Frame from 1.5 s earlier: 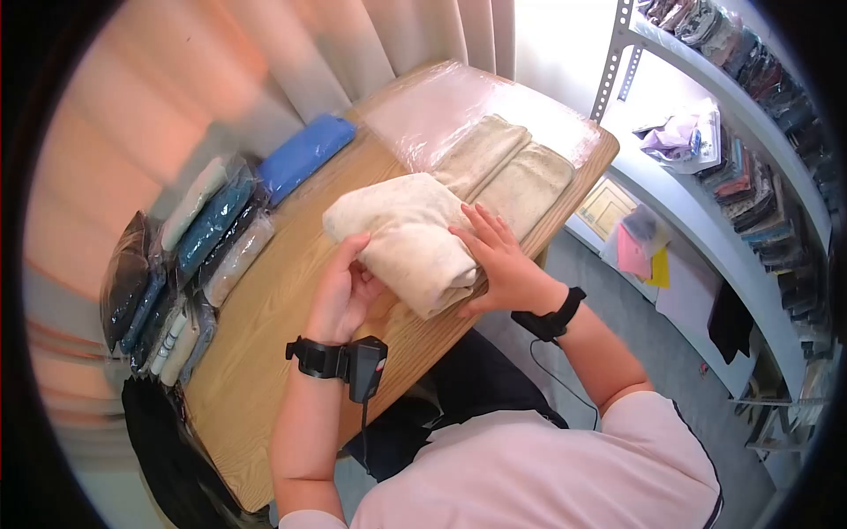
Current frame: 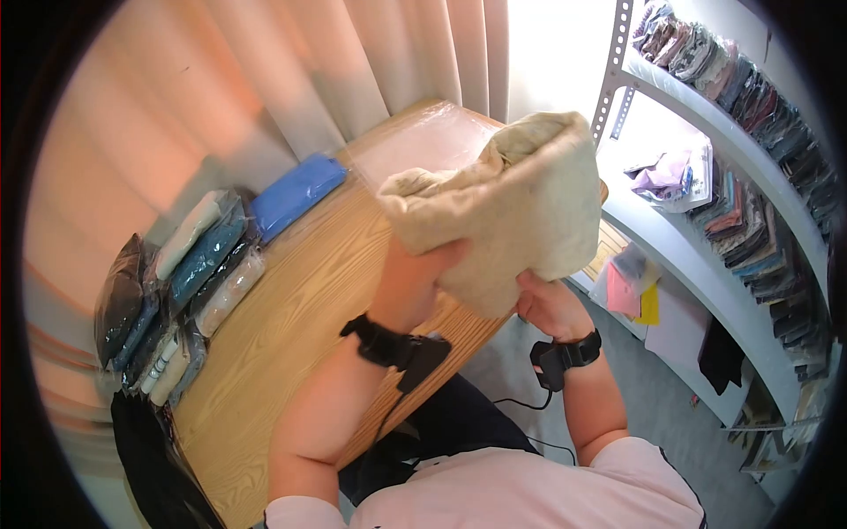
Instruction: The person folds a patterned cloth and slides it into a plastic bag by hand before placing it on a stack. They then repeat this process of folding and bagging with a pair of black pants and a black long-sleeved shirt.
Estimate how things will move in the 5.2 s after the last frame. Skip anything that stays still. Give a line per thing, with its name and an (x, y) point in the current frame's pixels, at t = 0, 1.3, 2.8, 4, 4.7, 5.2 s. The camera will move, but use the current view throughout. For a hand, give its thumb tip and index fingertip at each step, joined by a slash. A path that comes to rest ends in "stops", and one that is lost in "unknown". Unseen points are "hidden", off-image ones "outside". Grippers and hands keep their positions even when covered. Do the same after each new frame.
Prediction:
cream patterned cloth: (506, 205) (312, 376) (308, 351) stops
clear plastic bag: (423, 145) (423, 145) (446, 183) (442, 193) (249, 413) (278, 479)
left hand: (463, 239)/(449, 193) (324, 447)/(322, 411) (319, 444)/(318, 414) unknown
right hand: (529, 260)/(505, 241) (321, 375)/(339, 347) (440, 265)/(451, 246) (458, 193)/(460, 194) (279, 495)/(282, 496) (281, 338)/(284, 313)

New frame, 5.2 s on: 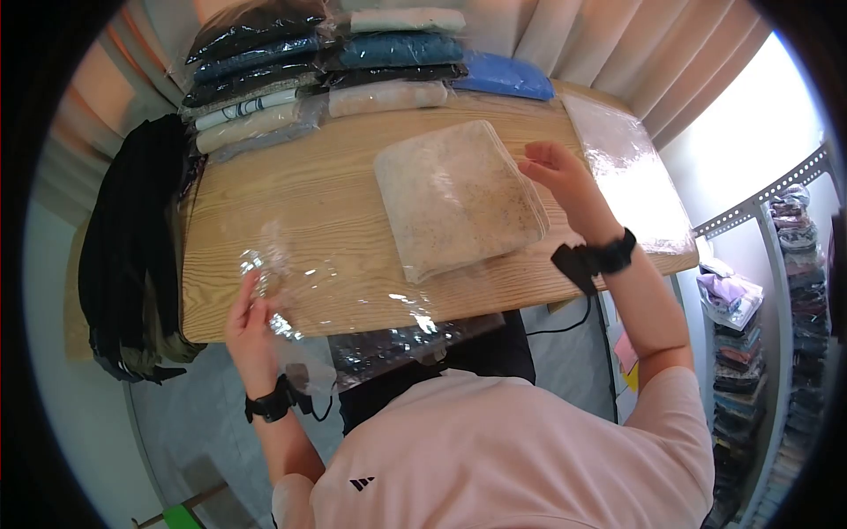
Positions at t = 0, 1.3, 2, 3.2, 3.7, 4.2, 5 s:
cream patterned cloth: (458, 198) (586, 236) (526, 244) (575, 231) (545, 241) (525, 245) (516, 247)
clear plastic bag: (364, 298) (321, 267) (379, 252) (335, 293) (344, 294) (354, 271) (346, 258)
left hand: (262, 302)/(253, 273) (298, 320)/(277, 294) (421, 327)/(407, 284) (427, 335)/(412, 303) (412, 336)/(390, 299) (413, 333)/(408, 298) (400, 325)/(386, 297)
right hand: (521, 163)/(520, 148) (619, 274)/(601, 259) (583, 264)/(563, 247) (619, 259)/(591, 249) (596, 264)/(566, 254) (579, 260)/(553, 252) (571, 255)/(547, 246)

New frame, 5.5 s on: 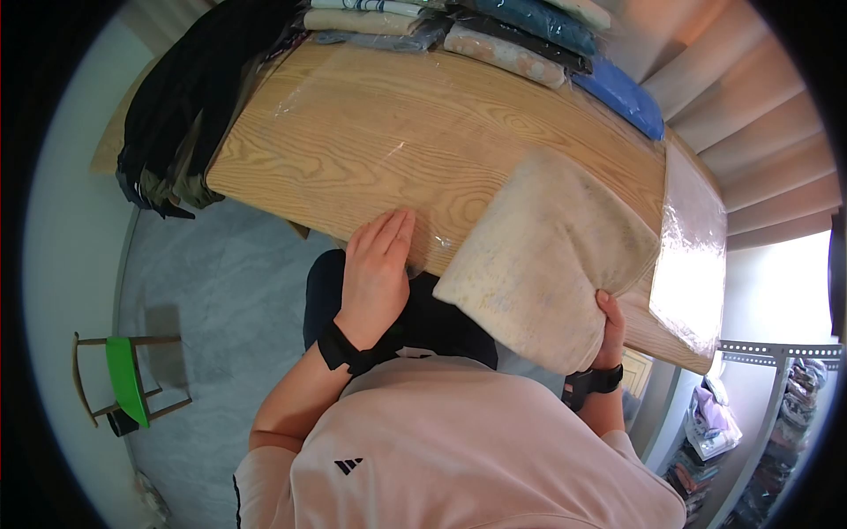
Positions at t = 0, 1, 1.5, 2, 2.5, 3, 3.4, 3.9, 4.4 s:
cream patterned cloth: (548, 258) (489, 234) (488, 209) (434, 196) (406, 186) (363, 127) (357, 125) (345, 144) (331, 171)
clear plastic bag: (390, 161) (375, 135) (351, 154) (392, 161) (382, 159) (352, 124) (349, 129) (344, 147) (327, 162)
left hand: (386, 260)/(414, 215) (373, 259)/(399, 195) (377, 255)/(396, 192) (363, 251)/(377, 194) (453, 274)/(437, 228) (442, 271)/(417, 219) (442, 277)/(416, 229) (427, 268)/(402, 219) (418, 283)/(396, 236)
right hand: (600, 293)/(583, 269) (551, 235)/(526, 234) (537, 214)/(512, 211) (483, 214)/(459, 205) (458, 202)/(436, 192) (396, 144)/(382, 139) (413, 134)/(403, 135) (405, 134)/(409, 128) (400, 177)/(382, 160)

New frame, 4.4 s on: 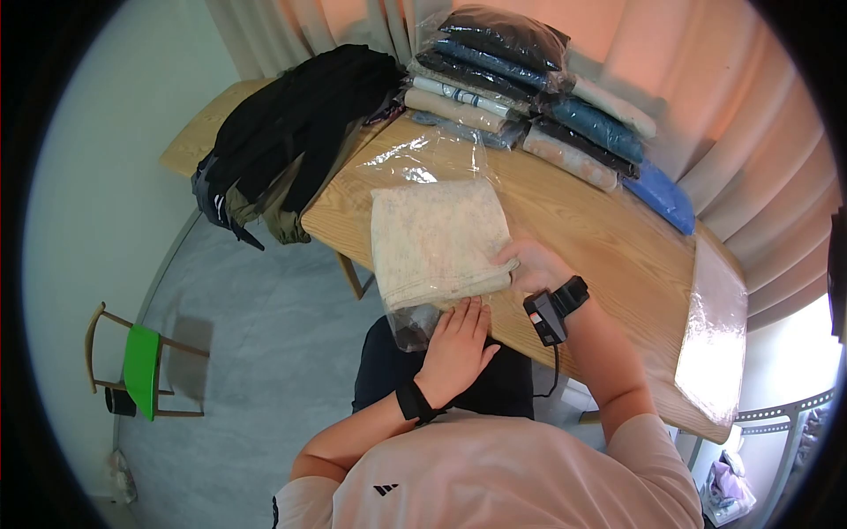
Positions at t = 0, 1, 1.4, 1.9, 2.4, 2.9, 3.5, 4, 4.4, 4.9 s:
cream patterned cloth: (439, 243) (470, 231) (487, 219) (489, 205) (491, 213) (491, 220) (564, 271) (573, 277) (571, 281) (568, 286)
clear plastic bag: (437, 235) (467, 256) (492, 249) (494, 246) (482, 265) (484, 270) (539, 318) (549, 316) (559, 290) (560, 288)
left hand: (494, 348)/(484, 306) (449, 341)/(439, 352) (477, 365)/(461, 370) (466, 368)/(452, 374) (372, 337)/(377, 347) (441, 244)/(427, 251) (458, 290)/(449, 269) (460, 324)/(481, 319) (456, 316)/(463, 313) (456, 281)/(454, 304)
right hand: (491, 259)/(474, 242) (487, 274)/(484, 255) (489, 261)/(474, 254) (478, 237)/(461, 233) (560, 367)/(535, 369) (548, 252)/(554, 267) (622, 349)/(626, 335) (607, 360)/(601, 344) (618, 350)/(608, 349) (622, 333)/(610, 348)

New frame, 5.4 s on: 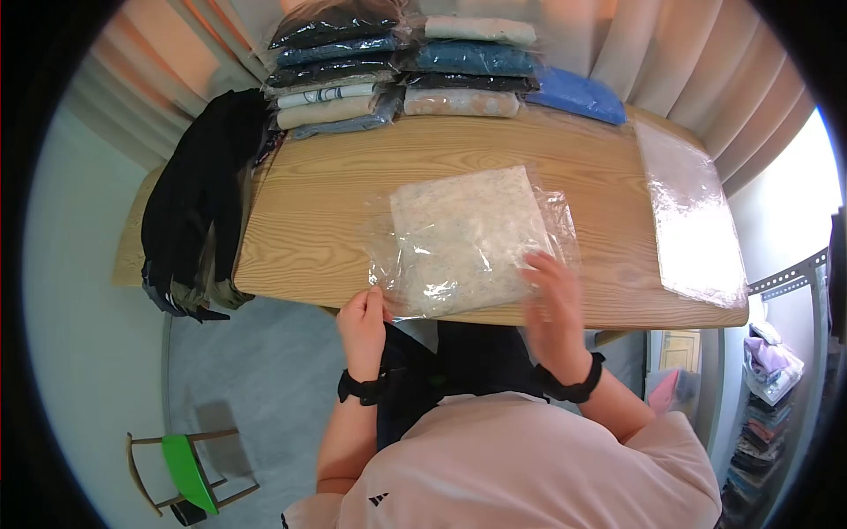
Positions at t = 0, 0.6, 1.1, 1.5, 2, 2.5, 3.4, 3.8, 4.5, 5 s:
cream patterned cloth: (468, 241) (466, 227) (461, 220) (454, 210) (458, 229) (461, 219) (460, 239) (460, 234) (441, 202) (442, 206)
clear plastic bag: (470, 245) (464, 232) (461, 226) (454, 220) (456, 233) (461, 226) (459, 241) (458, 235) (437, 201) (438, 205)
left hand: (374, 288)/(384, 311) (445, 295)/(448, 256) (461, 288)/(463, 231) (461, 287)/(463, 232) (460, 285)/(464, 231) (448, 283)/(454, 242) (422, 327)/(427, 283) (413, 301)/(418, 264) (340, 213)/(342, 185) (395, 259)/(385, 225)
right hand: (526, 298)/(522, 270) (489, 264)/(482, 233) (485, 264)/(477, 229) (484, 264)/(476, 230) (482, 267)/(476, 231) (484, 268)/(478, 233) (539, 296)/(530, 264) (543, 285)/(543, 246) (513, 214)/(513, 168) (503, 227)/(508, 197)

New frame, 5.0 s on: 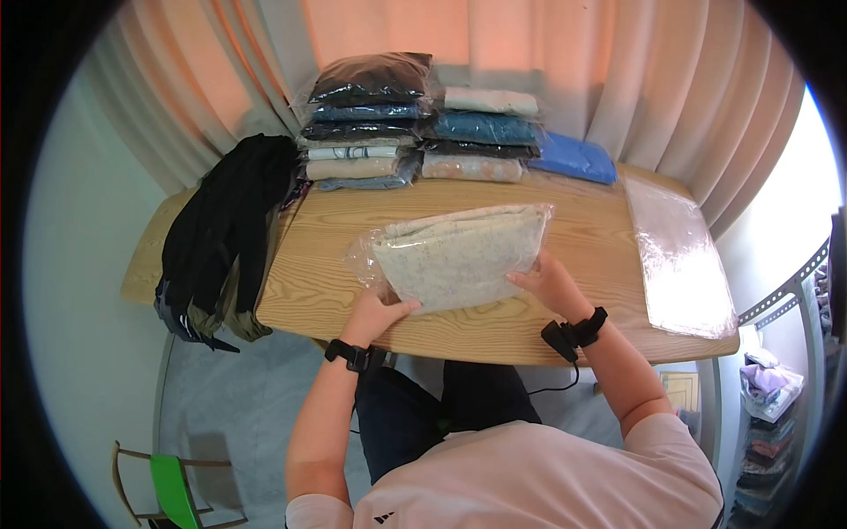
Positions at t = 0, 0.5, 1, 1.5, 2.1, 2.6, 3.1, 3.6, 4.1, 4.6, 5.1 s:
cream patterned cloth: (459, 258) (468, 267) (469, 276) (470, 275) (464, 270) (459, 198) (360, 40) (352, 58) (362, 59) stops
clear plastic bag: (455, 258) (464, 269) (465, 277) (466, 274) (462, 272) (457, 203) (357, 42) (351, 60) (359, 60) stops
left hand: (415, 304)/(406, 275) (411, 279)/(400, 285) (416, 308)/(404, 285) (415, 307)/(406, 289) (419, 307)/(409, 292) (376, 304)/(379, 296) (401, 315)/(381, 298) (399, 316)/(381, 299) (396, 315)/(382, 302) (268, 237)/(263, 225) (241, 196)/(233, 194)
right hand: (508, 278)/(512, 253) (520, 255)/(519, 272) (513, 294)/(506, 281) (521, 296)/(508, 277) (506, 283)/(492, 272) (514, 205)/(502, 194) (386, 29)/(380, 35) (384, 47)/(380, 62) (406, 168)/(399, 175) (402, 232)/(391, 235) (398, 230)/(385, 237)

